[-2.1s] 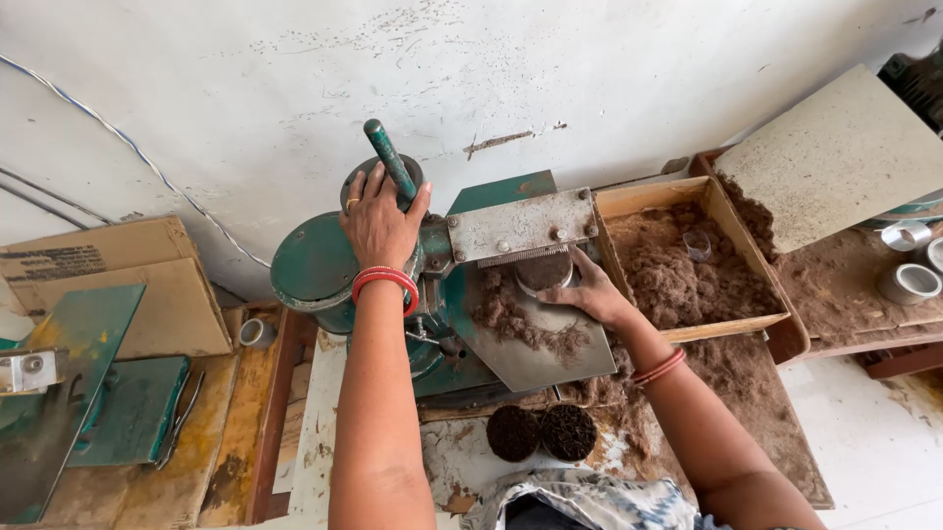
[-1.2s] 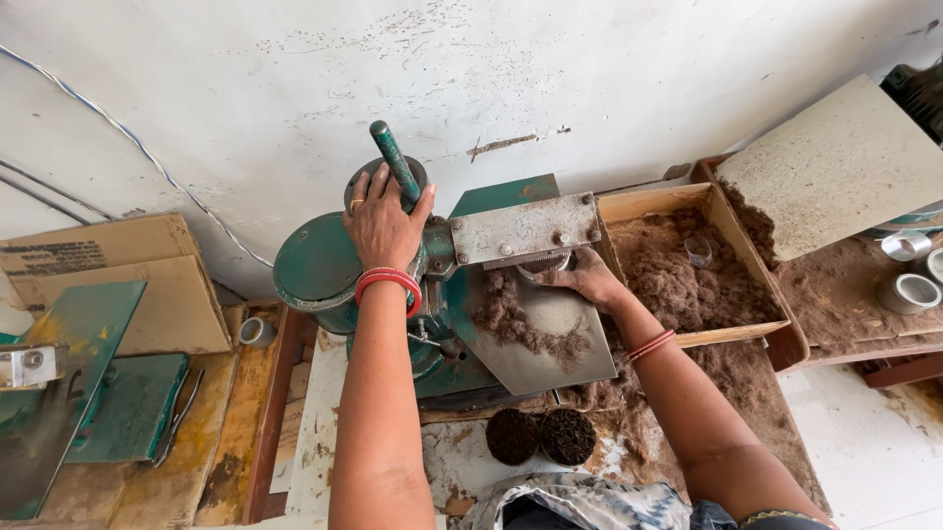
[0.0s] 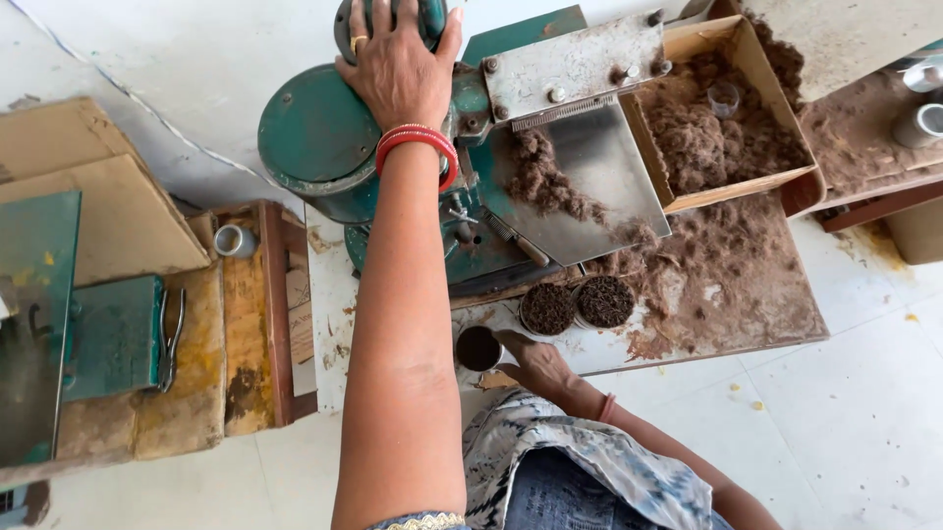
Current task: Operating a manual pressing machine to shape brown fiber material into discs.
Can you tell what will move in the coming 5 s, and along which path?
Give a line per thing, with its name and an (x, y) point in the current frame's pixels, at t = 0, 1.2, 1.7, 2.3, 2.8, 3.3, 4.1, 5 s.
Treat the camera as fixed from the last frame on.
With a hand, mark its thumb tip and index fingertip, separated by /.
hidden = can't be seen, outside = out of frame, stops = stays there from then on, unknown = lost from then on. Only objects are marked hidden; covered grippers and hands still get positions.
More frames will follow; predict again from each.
metal cup packed with brown fiber: (479, 349) (481, 374) stops
metal cup packed with brown fiber: (547, 309) (597, 239) (600, 257) (560, 199) (553, 181) (545, 179) (553, 201) (540, 185)
left hand: (454, 16)/outside (437, 71)/(399, 55) (443, 89)/(410, 81) (426, 90)/(389, 82) (426, 92)/(387, 81) (421, 95)/(386, 93) (421, 98)/(384, 78) (422, 98)/(387, 96)
right hand: (501, 369)/(497, 327) (565, 262)/(568, 215) (582, 287)/(581, 233) (562, 235)/(573, 172) (554, 212)/(573, 156) (544, 202)/(573, 149) (569, 226)/(567, 173) (548, 202)/(548, 153)

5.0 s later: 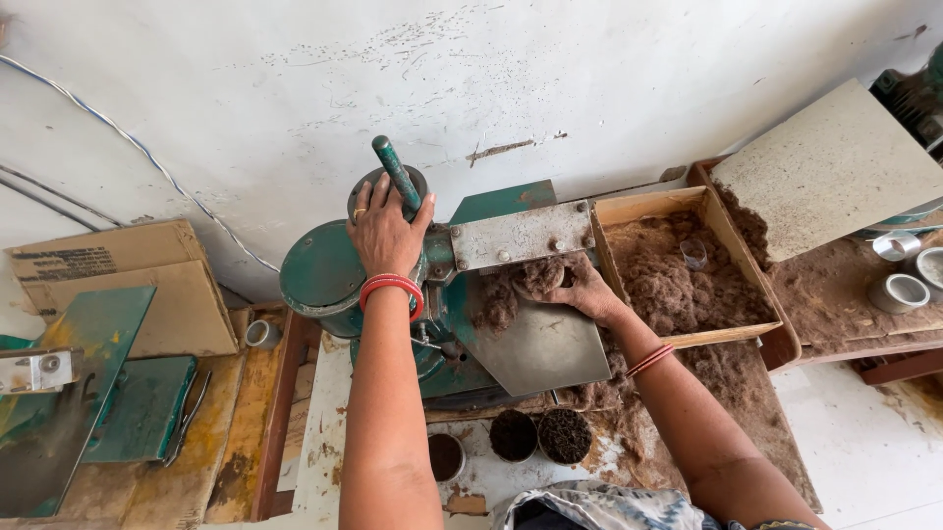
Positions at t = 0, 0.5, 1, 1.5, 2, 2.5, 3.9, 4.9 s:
metal cup packed with brown fiber: (541, 278) (541, 275) (550, 291) (544, 280) (547, 274) (552, 295) (547, 294) (545, 277)
right hand: (543, 296)/(555, 249) (545, 286)/(556, 244) (543, 323)/(571, 266) (550, 298)/(574, 256) (546, 288)/(545, 254) (547, 328)/(573, 275) (550, 330)/(558, 267) (544, 290)/(542, 263)

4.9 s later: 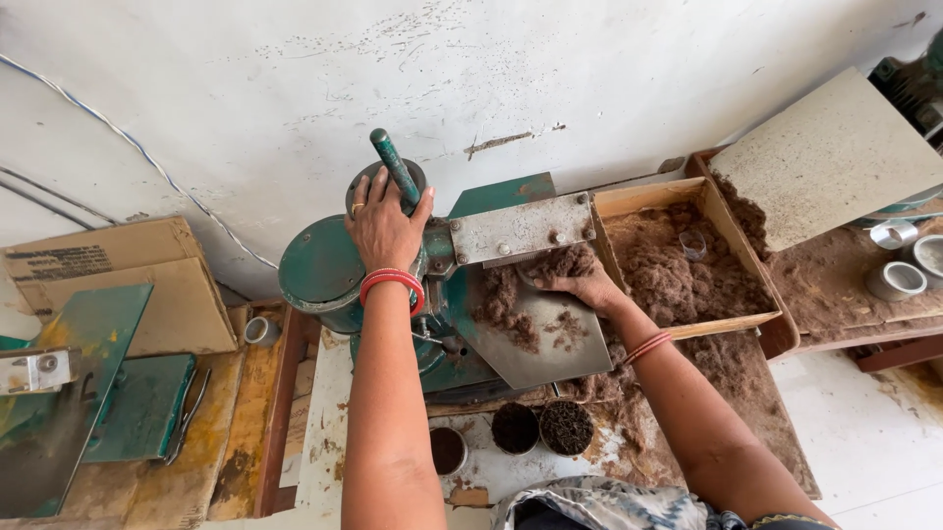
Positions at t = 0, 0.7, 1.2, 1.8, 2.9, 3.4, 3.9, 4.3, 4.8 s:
metal cup packed with brown fiber: (545, 271) (544, 280) (545, 268) (552, 291) (545, 277) (545, 282) (543, 268) (551, 280) (550, 284)
right hand: (544, 284)/(543, 257) (543, 303)/(558, 267) (537, 276)/(544, 247) (557, 325)/(559, 267) (544, 300)/(553, 263) (546, 303)/(560, 260) (538, 278)/(545, 264) (555, 304)/(562, 262) (552, 314)/(562, 261)

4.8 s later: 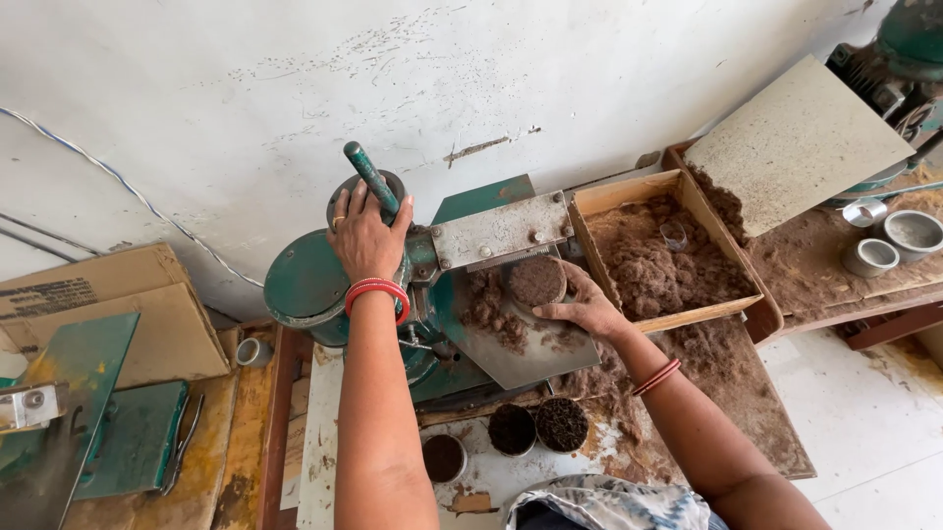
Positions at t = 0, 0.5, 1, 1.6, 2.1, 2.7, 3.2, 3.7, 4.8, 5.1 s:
metal cup packed with brown fiber: (536, 283) (523, 265) (530, 273) (529, 278) (524, 261) (537, 287) (525, 270) (527, 268) (526, 260) (530, 267)
right hand: (540, 312)/(547, 260) (524, 280)/(531, 249) (535, 297)/(543, 248) (529, 299)/(544, 251) (522, 267)/(526, 247) (538, 322)/(545, 259) (528, 286)/(543, 244) (534, 283)/(540, 245) (527, 265)/(525, 246) (537, 284)/(553, 243)

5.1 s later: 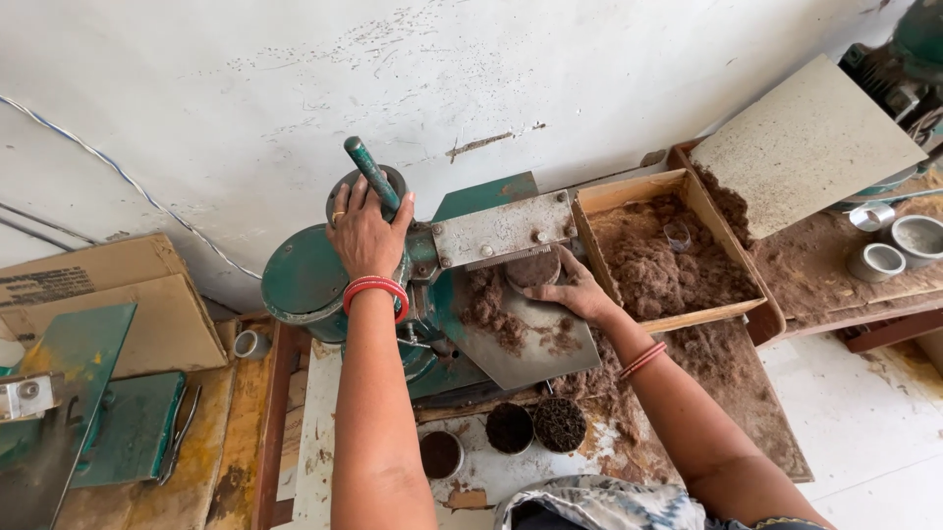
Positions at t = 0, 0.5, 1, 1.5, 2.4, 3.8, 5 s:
metal cup packed with brown fiber: (532, 271) (534, 282) (527, 263) (539, 293) (528, 264) stops
right hand: (538, 289)/(556, 247) (533, 309)/(547, 256) (524, 271)/(546, 246) (548, 327)/(554, 271) (523, 270)/(534, 245) stops

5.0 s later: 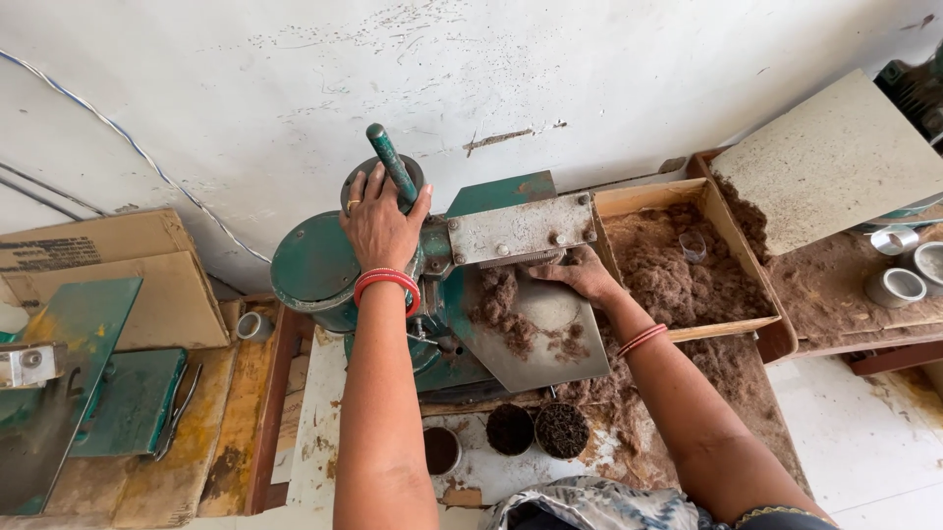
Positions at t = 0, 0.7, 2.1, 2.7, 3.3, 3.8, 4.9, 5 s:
metal cup packed with brown fiber: (541, 264) (548, 289) (545, 284) (539, 263) (548, 289) (541, 268) stops
right hand: (538, 271)/(552, 245) (546, 328)/(559, 261) (541, 312)/(557, 256) (533, 268)/(540, 242) (547, 329)/(562, 256) (539, 281)/(548, 247) (542, 296)/(563, 250) (541, 287)/(550, 248)

